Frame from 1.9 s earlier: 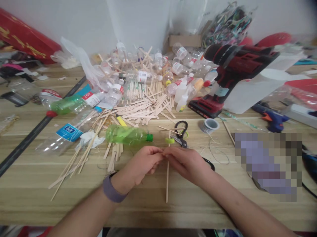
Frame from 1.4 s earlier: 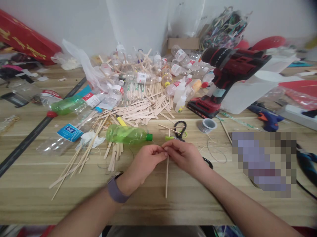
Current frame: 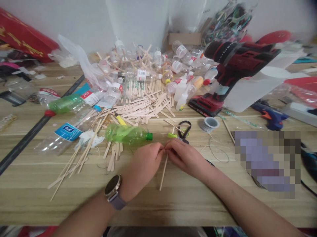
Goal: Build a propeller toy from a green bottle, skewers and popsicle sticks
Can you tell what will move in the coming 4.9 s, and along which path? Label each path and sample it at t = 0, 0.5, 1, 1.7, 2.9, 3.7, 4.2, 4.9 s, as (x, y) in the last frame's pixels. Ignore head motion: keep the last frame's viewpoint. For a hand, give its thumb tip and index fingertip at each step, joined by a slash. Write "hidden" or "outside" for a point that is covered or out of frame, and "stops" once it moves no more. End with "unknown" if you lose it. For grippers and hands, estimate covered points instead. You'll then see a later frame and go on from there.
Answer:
left hand: (163, 150)/(164, 155) (164, 149)/(165, 152) (163, 149)/(165, 150) (163, 149)/(165, 150) (166, 150)/(169, 149) (168, 146)/(165, 153) stops
right hand: (168, 150)/(167, 155) (168, 148)/(165, 151) (168, 150)/(166, 152) (170, 153)/(167, 152) (176, 142)/(174, 144) (167, 186)/(161, 183) (159, 180)/(156, 162) (158, 171)/(157, 160)

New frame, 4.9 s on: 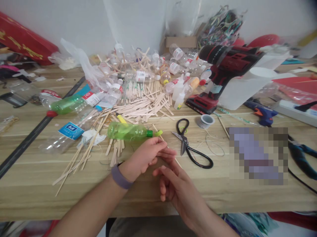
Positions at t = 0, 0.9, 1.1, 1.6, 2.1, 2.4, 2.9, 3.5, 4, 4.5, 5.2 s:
skewer with popsicle-stick propeller and green cap: (165, 145) (163, 141) (161, 132) (161, 126) (155, 122) (151, 133) (165, 148) (165, 150) (166, 147) (164, 148) (162, 147)
short piece of thin gray string: hidden (160, 155) (160, 152) (158, 146) (155, 133) (153, 138) (165, 148) (167, 148) (168, 147) stops
left hand: (168, 142)/(166, 147) (164, 140)/(164, 144) (165, 134)/(164, 138) (162, 129)/(160, 134) (157, 123)/(157, 129) (155, 127)/(154, 133) (166, 139)/(165, 144) (167, 141)/(164, 149) (174, 148)/(169, 146) (169, 147)/(167, 146) (170, 141)/(165, 147)
right hand: (159, 163)/(157, 155) (160, 162)/(155, 168) (158, 163)/(155, 169) (156, 159)/(154, 163) (153, 159)/(154, 164) (165, 152)/(166, 160) (167, 158)/(160, 155) (174, 147)/(171, 152) (176, 145)/(176, 152) (175, 144)/(176, 151) (177, 144)/(175, 150)

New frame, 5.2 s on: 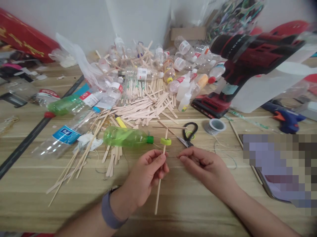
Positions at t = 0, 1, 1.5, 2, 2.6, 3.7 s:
skewer with popsicle-stick propeller and green cap: (163, 159) (164, 162) (169, 166) (171, 166) (168, 162) (171, 168)
short piece of thin gray string: (168, 157) (166, 158) (169, 163) stops
left hand: (172, 154)/(166, 158) (174, 157)/(169, 161) (176, 161)/(175, 165) (170, 155)/(172, 162) (171, 161)/(166, 164) (165, 160)/(167, 168)
right hand: (181, 157)/(178, 162) (174, 160)/(168, 152) (168, 166)/(164, 158) (170, 165)/(167, 153) (167, 164)/(170, 150) (168, 161)/(170, 169)

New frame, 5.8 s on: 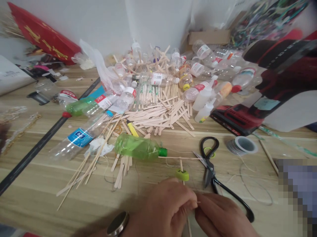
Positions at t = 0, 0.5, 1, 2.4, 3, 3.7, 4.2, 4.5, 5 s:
skewer with popsicle-stick propeller and green cap: (185, 194) (186, 196) (186, 195) (192, 198) (189, 197) (189, 192) (186, 194) (184, 196) (185, 200)
short piece of thin gray string: (198, 202) (200, 206) (202, 208) (199, 190) (197, 196) (187, 191) stops
left hand: (193, 202)/(194, 216) (195, 206)/(197, 219) (195, 206)/(198, 220) (190, 195)/(189, 215) (195, 193)/(192, 207) (186, 178)/(185, 192) (186, 175)/(182, 191) (189, 188)/(187, 194) (188, 196)/(187, 204)

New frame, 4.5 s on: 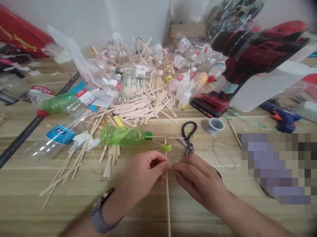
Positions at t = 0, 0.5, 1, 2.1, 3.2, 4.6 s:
skewer with popsicle-stick propeller and green cap: (166, 170) (167, 174) (167, 174) (168, 174) (170, 171) (174, 168)
short piece of thin gray string: (169, 167) (170, 167) (167, 168) (168, 174) (169, 169) (172, 164)
left hand: (170, 163)/(169, 169) (170, 170)/(169, 177) (169, 167)/(168, 172) (166, 175)/(163, 172) (164, 168)/(159, 168) (170, 164)/(161, 164)
right hand: (179, 169)/(172, 172) (177, 166)/(171, 168) (172, 172)/(171, 174) (173, 175)/(174, 184) (177, 170)/(174, 173) (179, 163)/(175, 166)

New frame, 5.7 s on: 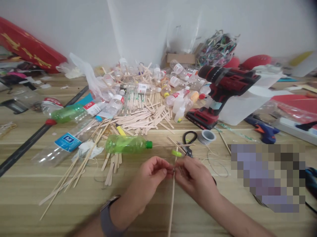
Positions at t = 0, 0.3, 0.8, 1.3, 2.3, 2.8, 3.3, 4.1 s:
short piece of thin gray string: (173, 170) (172, 171) (172, 173) (173, 168) (172, 169) (174, 171) (173, 169) (174, 163)
left hand: (168, 170)/(169, 168) (172, 170)/(173, 166) (171, 173)/(169, 174) (168, 167)/(171, 163) (168, 169)/(170, 172) (171, 173)/(173, 175) (171, 169)/(174, 172) (171, 161)/(166, 168)
right hand: (178, 166)/(177, 172) (176, 168)/(177, 175) (175, 168)/(176, 175) (177, 167)/(176, 173) (177, 166)/(177, 173) (178, 166)/(178, 173) (176, 168)/(175, 173) (181, 158)/(191, 175)

